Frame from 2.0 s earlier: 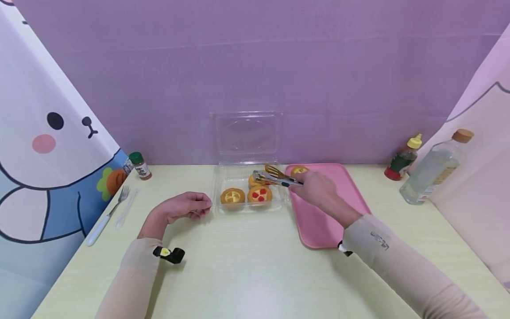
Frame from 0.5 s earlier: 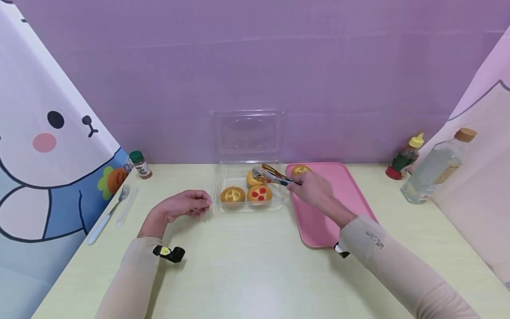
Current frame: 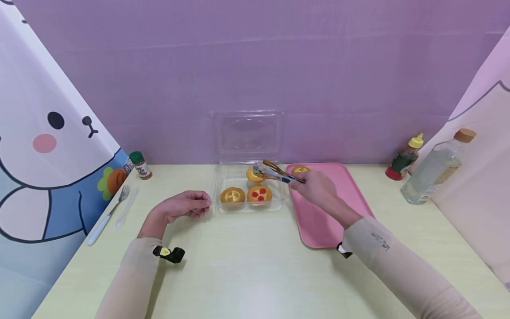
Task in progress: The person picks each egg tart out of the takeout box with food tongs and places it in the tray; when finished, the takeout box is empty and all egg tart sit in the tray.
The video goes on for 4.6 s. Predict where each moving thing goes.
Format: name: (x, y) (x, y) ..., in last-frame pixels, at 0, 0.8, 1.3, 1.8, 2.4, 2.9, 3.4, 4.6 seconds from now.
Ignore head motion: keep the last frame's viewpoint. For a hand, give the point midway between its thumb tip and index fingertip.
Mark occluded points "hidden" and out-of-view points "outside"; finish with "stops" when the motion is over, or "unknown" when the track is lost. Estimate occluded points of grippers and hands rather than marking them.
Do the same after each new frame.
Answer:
metal food tongs: (280, 175) (293, 168) (310, 164) (334, 161) (352, 166) (352, 174) (350, 176) (348, 178)
egg tart with dark berries: (256, 174) (267, 167) (282, 160) (307, 156) (325, 161) (328, 170) (326, 172) (325, 174)
right hand: (288, 180) (301, 177) (322, 171) (346, 170) (361, 177) (362, 183) (360, 186) (360, 188)

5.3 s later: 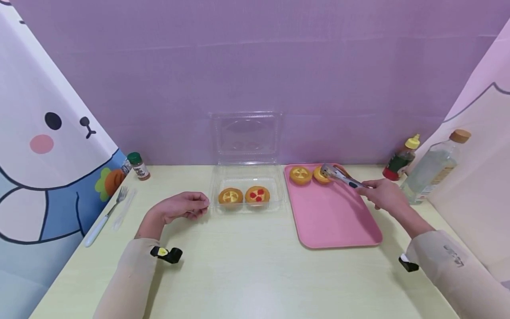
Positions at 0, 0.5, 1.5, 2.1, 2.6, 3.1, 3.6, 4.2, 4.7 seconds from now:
metal food tongs: (346, 178) (350, 175) (291, 180) (262, 191) (255, 193) stops
right hand: (358, 189) (359, 185) (304, 186) (271, 194) (263, 196) stops

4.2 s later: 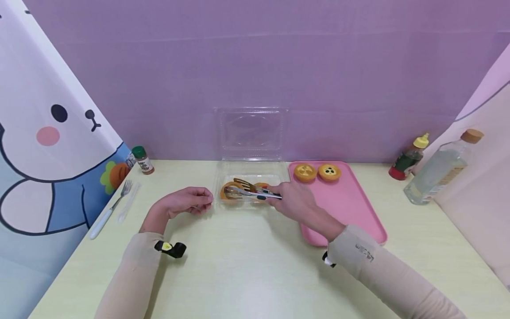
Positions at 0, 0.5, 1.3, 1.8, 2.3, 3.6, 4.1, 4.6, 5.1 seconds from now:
metal food tongs: (256, 191) (257, 188) (267, 179) (285, 177) (308, 175) (334, 187) (335, 192) stops
egg tart with yellow fruit: (233, 192) (232, 189) (240, 177) (256, 174) (277, 168) (307, 178) (309, 188) stops
right hand: (264, 195) (266, 194) (279, 187) (298, 186) (323, 186) (347, 199) (349, 205) stops

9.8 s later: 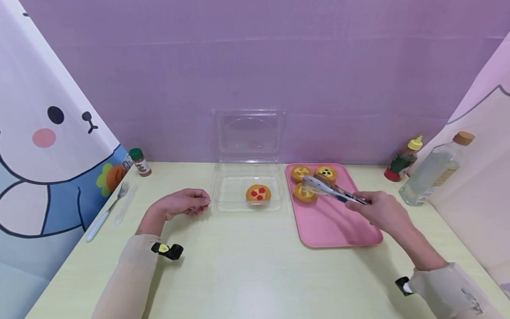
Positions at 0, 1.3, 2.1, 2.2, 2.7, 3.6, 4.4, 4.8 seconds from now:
metal food tongs: (334, 190) (290, 184) (283, 191) (283, 191) (281, 192) (280, 192) (284, 188) (289, 186)
right hand: (348, 203) (303, 192) (292, 197) (292, 197) (291, 201) (292, 201) (294, 197) (301, 196)

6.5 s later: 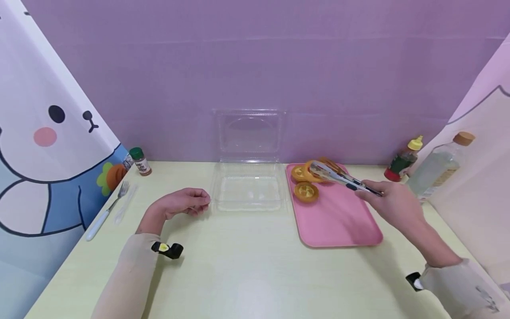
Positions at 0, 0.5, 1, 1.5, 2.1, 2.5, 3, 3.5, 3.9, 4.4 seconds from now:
metal food tongs: (344, 178) (357, 182) (362, 191) (359, 194) (359, 195) (359, 196) (359, 196) (361, 194) (382, 180) (384, 185)
egg tart with red fruit: (316, 171) (326, 175) (332, 184) (331, 189) stops
right hand: (357, 189) (369, 193) (373, 200) (371, 204) (371, 206) (371, 207) (371, 208) (373, 205) (392, 193) (396, 199)

